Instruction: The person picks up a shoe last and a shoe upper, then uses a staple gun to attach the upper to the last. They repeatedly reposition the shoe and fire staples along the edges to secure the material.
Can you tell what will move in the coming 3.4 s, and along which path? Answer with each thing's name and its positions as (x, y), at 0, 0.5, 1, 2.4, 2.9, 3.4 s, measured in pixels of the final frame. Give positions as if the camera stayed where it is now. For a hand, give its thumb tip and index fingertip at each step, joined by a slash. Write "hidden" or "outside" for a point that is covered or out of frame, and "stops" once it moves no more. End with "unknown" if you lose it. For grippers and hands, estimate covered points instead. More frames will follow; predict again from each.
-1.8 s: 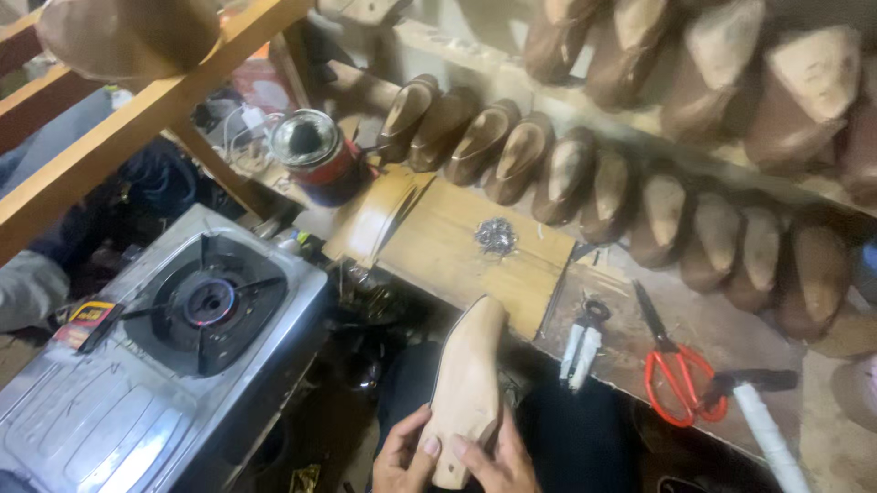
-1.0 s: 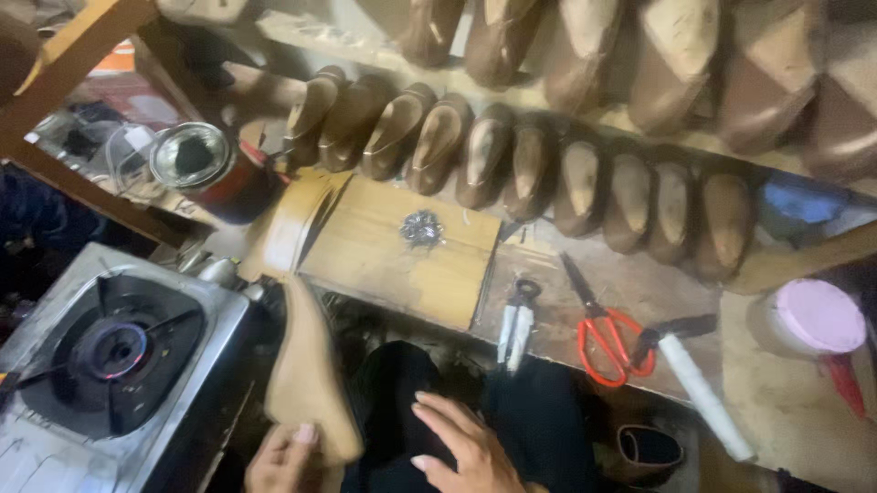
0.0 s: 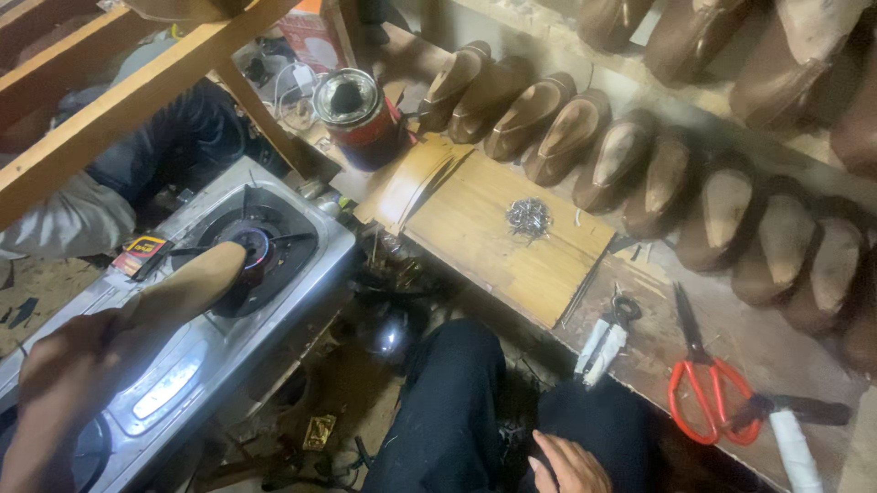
wooden shoe last: (175, 299) (243, 195) (255, 301) (544, 424) stops
left hand: (138, 333)/(125, 317) (235, 208)/(214, 208) (216, 348)/(208, 336) (473, 378)/(477, 361) (453, 361)/(455, 333) (307, 88)/(304, 40)
right hand: (537, 463)/(539, 430) (532, 463)/(533, 429) (509, 460)/(512, 425) (555, 447)/(575, 393) (592, 456)/(630, 423) (631, 457)/(640, 432)

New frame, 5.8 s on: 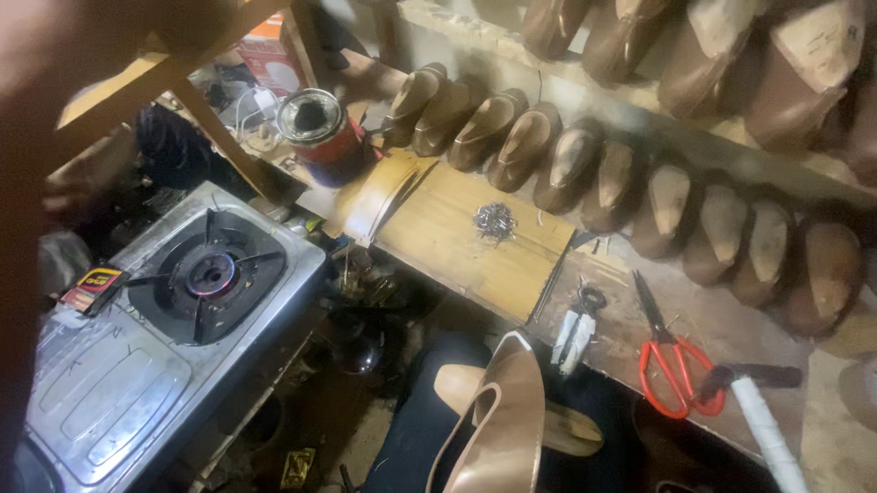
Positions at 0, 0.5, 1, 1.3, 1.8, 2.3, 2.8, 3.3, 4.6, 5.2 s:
brown leather shoe upper: (496, 425) (505, 426) (477, 446) (435, 448) (437, 458) (439, 457) (421, 439) (386, 375) (395, 411) (505, 416)
right hand: (497, 491)/(489, 424) outside/(481, 465) outside/(495, 491) outside/(578, 442) outside outside outside/(520, 483) (467, 444)/(477, 429) (523, 462)/(527, 445) (619, 492)/(627, 479)

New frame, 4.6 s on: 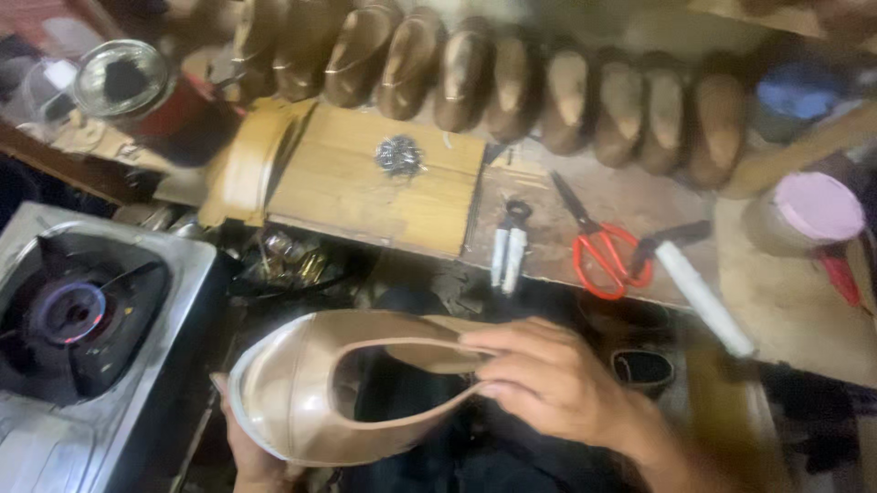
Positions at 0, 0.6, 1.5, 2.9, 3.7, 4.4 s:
wooden shoe last: (432, 351) (432, 351) (506, 342) (501, 357) (509, 382) (513, 385)
brown leather shoe upper: (349, 388) (463, 352) (454, 344) (450, 363) (460, 385) (456, 389)
left hand: (222, 380)/(289, 352) (391, 338)/(395, 351) (383, 333)/(380, 344) (370, 352)/(370, 358) (371, 379)/(370, 385) (370, 374)/(370, 380)
right hand: (488, 393)/(488, 376) (582, 385)/(586, 371) (557, 365)/(556, 335) (564, 388)/(556, 347) (589, 400)/(575, 374) (580, 440)/(573, 399)

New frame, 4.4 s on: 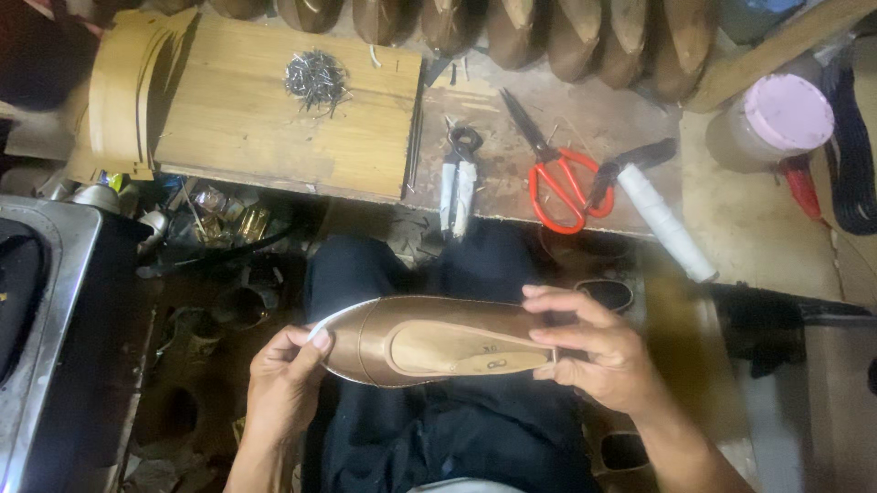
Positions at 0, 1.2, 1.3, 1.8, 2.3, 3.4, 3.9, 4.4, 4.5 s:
wooden shoe last: (449, 348) (474, 294) (476, 291) (434, 380) (436, 390) (425, 380) (432, 351) (431, 335) (431, 336)
brown leather shoe upper: (411, 342) (425, 317) (428, 316) (440, 371) (438, 377) (424, 375) (432, 345) (434, 325) (435, 325)
white-handled lasting pliers: (459, 181) (459, 181) (459, 181) (459, 181) (459, 181) (459, 181) (459, 181) (494, 179) (494, 171)
left hand: (320, 335)/(321, 341) (362, 336)/(361, 350) (371, 341)/(370, 355) (427, 393)/(428, 326) (426, 356)/(438, 327) (407, 337)/(413, 313) (416, 301)/(418, 285) (428, 295)/(430, 283) (428, 297)/(431, 286)
right hand: (540, 380)/(531, 342) (402, 372)/(405, 346) (410, 366)/(407, 341) (456, 382)/(457, 339) (449, 359)/(444, 332) unknown

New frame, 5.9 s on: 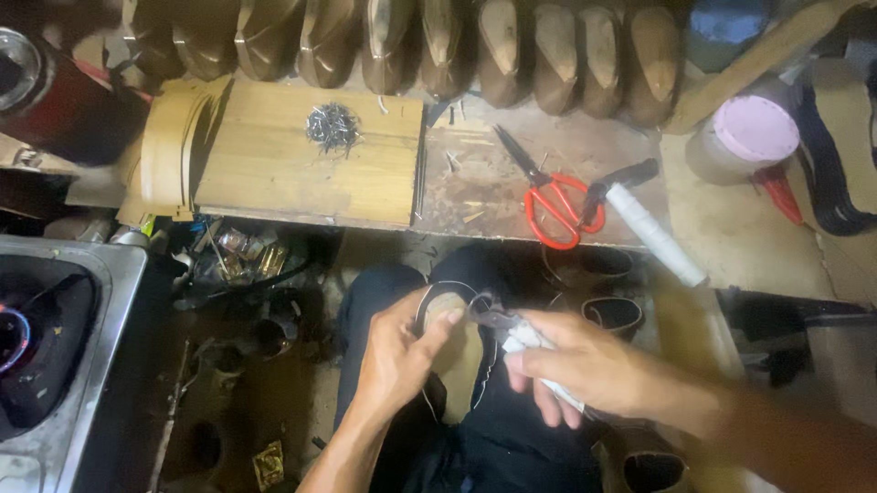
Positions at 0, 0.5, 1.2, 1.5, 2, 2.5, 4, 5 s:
wooden shoe last: (456, 356) (477, 373) (461, 371) (458, 375) (463, 374) (444, 369) (431, 351) (433, 314)
brown leather shoe upper: (455, 349) (468, 355) (460, 362) (457, 365) (465, 364) (447, 362) (427, 346) (413, 308)
white-handled lasting pliers: (523, 345) (527, 350) (493, 329) (482, 335) (491, 340) (466, 344) (521, 459) (536, 468)
left hand: (455, 315)/(456, 305) (480, 338)/(476, 309) (467, 341)/(459, 289) (455, 332)/(459, 290) (452, 334)/(467, 293) (444, 310)/(447, 300) (406, 315)/(399, 270) (374, 309)/(378, 283)
right hand: (517, 361)/(502, 360) (523, 354)/(521, 369) (488, 344)/(503, 354) (481, 348)/(493, 349) (494, 357)/(514, 374) (472, 362)/(488, 370) (541, 427)/(538, 410) (488, 377)/(498, 332)

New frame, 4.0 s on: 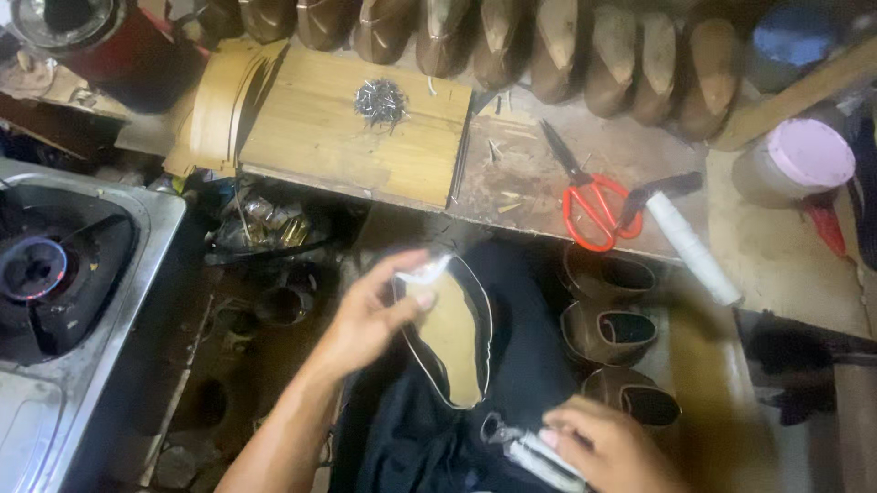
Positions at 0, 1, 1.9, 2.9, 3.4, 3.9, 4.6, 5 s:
wooden shoe last: (449, 336) (457, 299) (474, 430) (497, 457) (465, 290) (465, 301) (439, 303) (450, 309)
brown leather shoe upper: (447, 330) (438, 290) (470, 383) (493, 403) (470, 289) (470, 299) (448, 298) (462, 303)
white-handled lasting pliers: (530, 452) (568, 450) (568, 450) (568, 450) (521, 450) (578, 350) (548, 271) (578, 292)
left hand: (430, 297)/(427, 252) (399, 287)/(404, 263) (433, 391)/(440, 365) (437, 398)/(523, 373) (516, 326)/(501, 283) (513, 330)/(502, 292) (505, 310)/(501, 286) (517, 328)/(510, 291)
right hand: (548, 427)/(547, 410) (506, 367)/(522, 323) (525, 384)/(523, 377) (510, 358)/(496, 355) (510, 480)/(508, 425) (561, 362)/(548, 339) (526, 298)/(524, 269) (555, 322)/(552, 306)

